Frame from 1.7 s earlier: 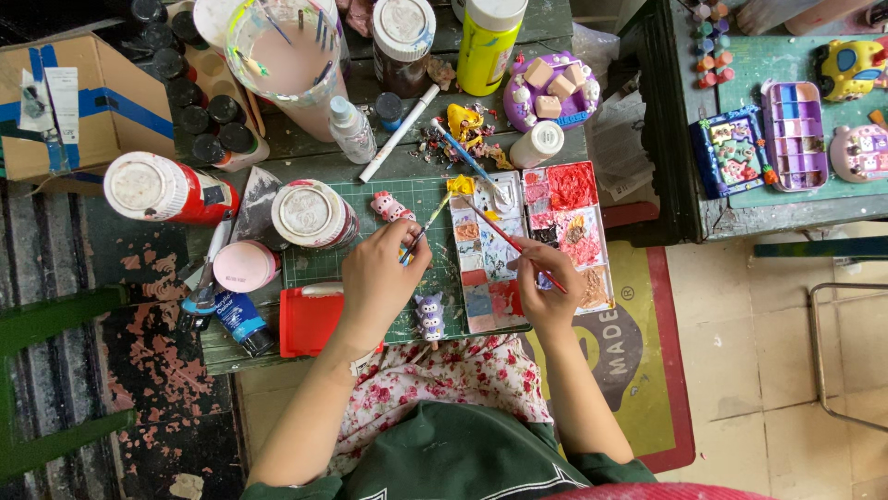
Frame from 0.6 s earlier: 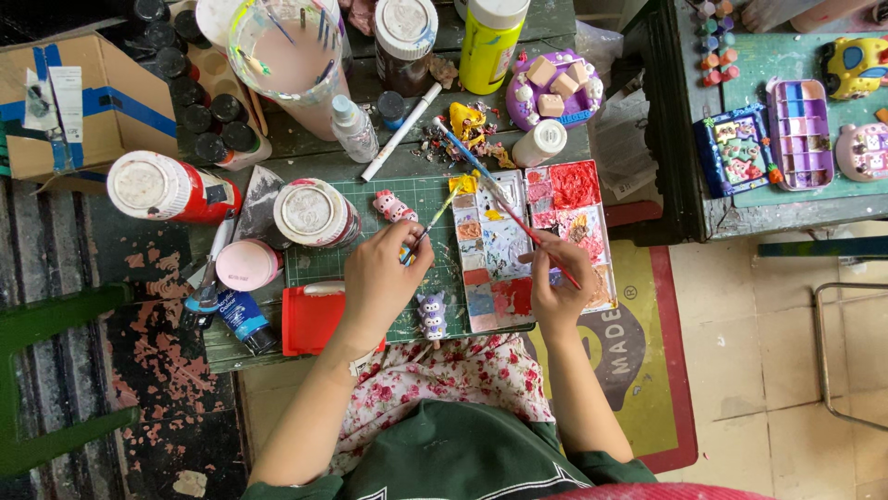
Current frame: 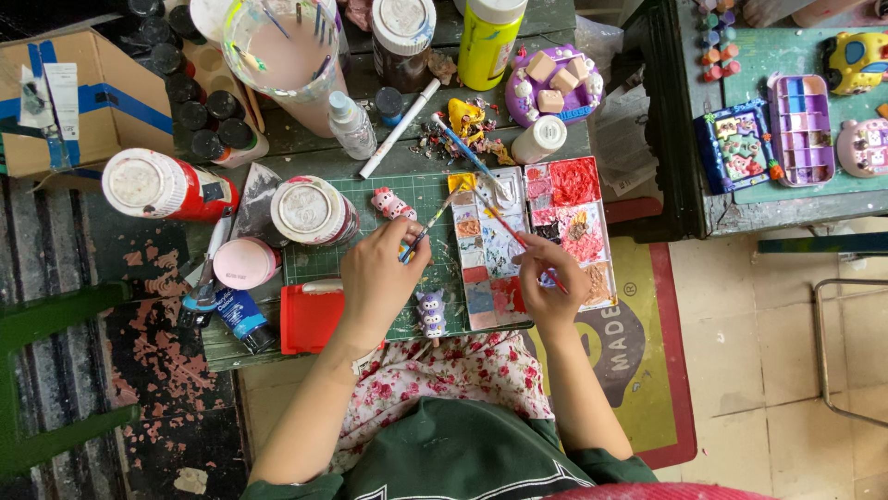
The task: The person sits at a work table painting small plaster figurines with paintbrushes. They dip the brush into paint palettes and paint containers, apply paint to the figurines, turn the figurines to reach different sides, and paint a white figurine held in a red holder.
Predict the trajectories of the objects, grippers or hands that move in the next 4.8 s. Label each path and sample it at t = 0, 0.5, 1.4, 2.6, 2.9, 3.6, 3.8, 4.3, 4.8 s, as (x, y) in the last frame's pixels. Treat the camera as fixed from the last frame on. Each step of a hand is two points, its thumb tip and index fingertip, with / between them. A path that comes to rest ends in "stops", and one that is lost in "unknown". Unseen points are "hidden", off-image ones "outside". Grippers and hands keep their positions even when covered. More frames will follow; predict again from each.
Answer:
right hand: (530, 252)/(535, 250) (538, 248)/(544, 244) (530, 233)/(534, 230) (540, 249)/(550, 246) (531, 257)/(539, 255) (532, 259)/(541, 257) (532, 258)/(543, 255) stops

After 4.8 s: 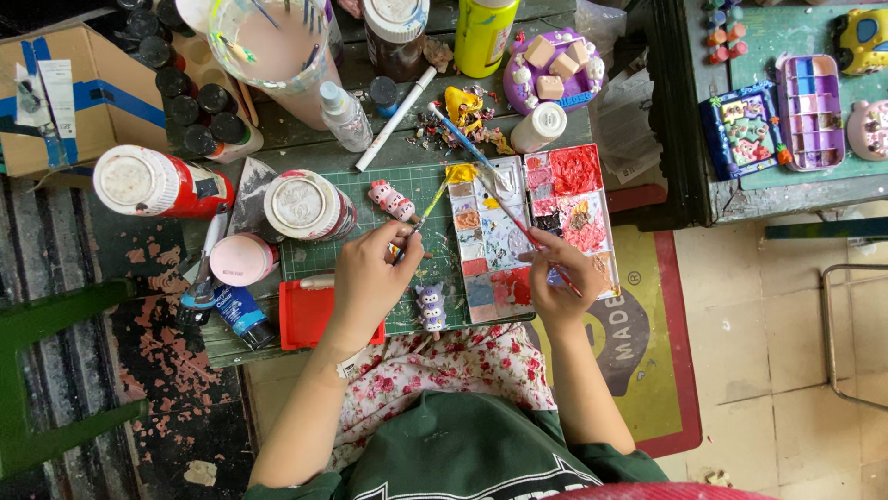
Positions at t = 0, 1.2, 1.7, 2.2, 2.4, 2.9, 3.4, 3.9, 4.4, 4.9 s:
red-handled thin paintbrush: (533, 242) (525, 247) (534, 245) (524, 253) (530, 246) (535, 248) (549, 243) (550, 234) (552, 209) (544, 201)
blue-handled paintbrush with yellow tip: (415, 229) (419, 234) (420, 236) (419, 236) (419, 237) (418, 236) (414, 234) (136, 49) (231, 18) (231, 18)
left hand: (419, 236)/(411, 238) (420, 242)/(410, 239) (419, 243)/(410, 240) (418, 244)/(409, 243) (421, 243)/(409, 243) (418, 245)/(407, 244) (414, 246)/(403, 246) (153, 80)/(150, 50) (254, 151)/(262, 134) (331, 283)/(330, 272)
right hand: (540, 251)/(550, 247) (533, 252)/(543, 256) (539, 248)/(551, 254) (537, 259)/(548, 261) (540, 251)/(551, 257) (542, 255)/(553, 258) (560, 255)/(573, 255) (576, 248)/(581, 247) (567, 213)/(570, 213) (552, 205)/(559, 201)

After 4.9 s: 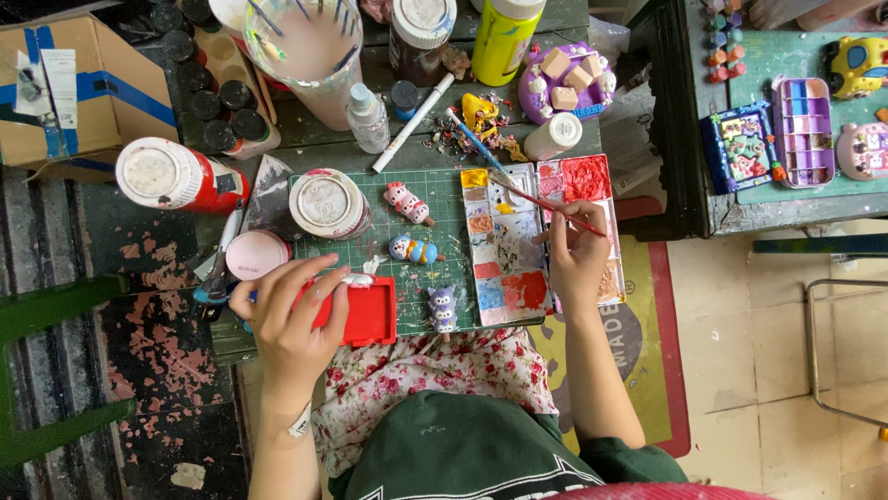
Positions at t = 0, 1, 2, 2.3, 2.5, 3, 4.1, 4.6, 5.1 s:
red-handled thin paintbrush: (549, 208) (578, 301) (550, 360) stops
left hand: (341, 283)/(341, 272) (459, 351)/(425, 288) (457, 361)/(433, 292) stops
right hand: (557, 213)/(564, 209) (579, 293)/(590, 297) (527, 346)/(528, 344) (527, 348)/(531, 342) (523, 349)/(525, 343) (522, 349)/(522, 347) (522, 349)/(524, 343) stops

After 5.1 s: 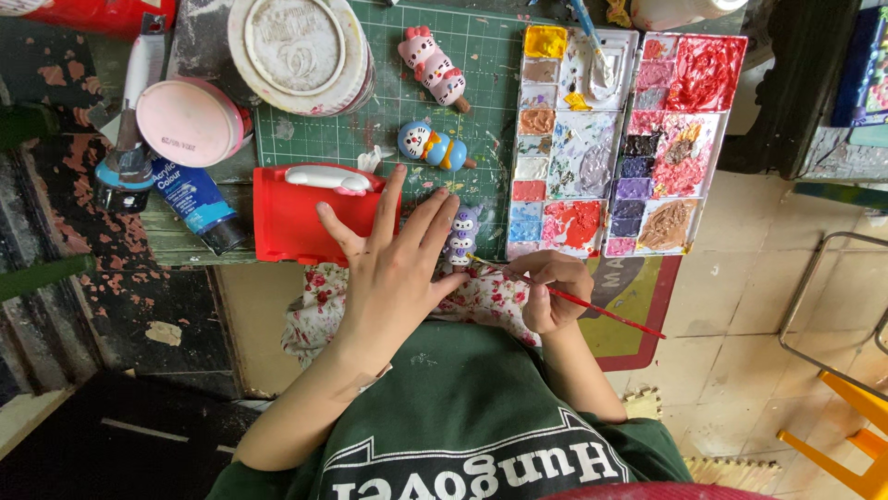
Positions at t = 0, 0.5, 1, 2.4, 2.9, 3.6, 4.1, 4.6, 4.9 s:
red-handled thin paintbrush: (566, 296) (566, 297) (566, 297) (642, 117) (630, 106) (686, 173) (580, 299) (589, 314) (594, 321)
purple stacked-character figurine: (462, 236) (462, 236) (462, 236) (361, 231) (406, 219) (420, 223) (443, 237) (449, 266) (450, 275)
left hand: (463, 284)/(451, 201) (461, 281)/(449, 201) (459, 282)/(450, 200) (411, 272)/(326, 192) (443, 263)/(375, 182) (446, 260)/(390, 189) (467, 264)/(406, 218) (472, 275)/(406, 265) (474, 280)/(412, 275)
right hand: (540, 279)/(545, 273) (537, 281)/(543, 273) (536, 278)/(541, 274) (606, 90)/(614, 81) (594, 83)/(600, 74) (639, 129)/(649, 138) (524, 280)/(537, 270) (534, 290)/(554, 285) (538, 290)/(559, 286)

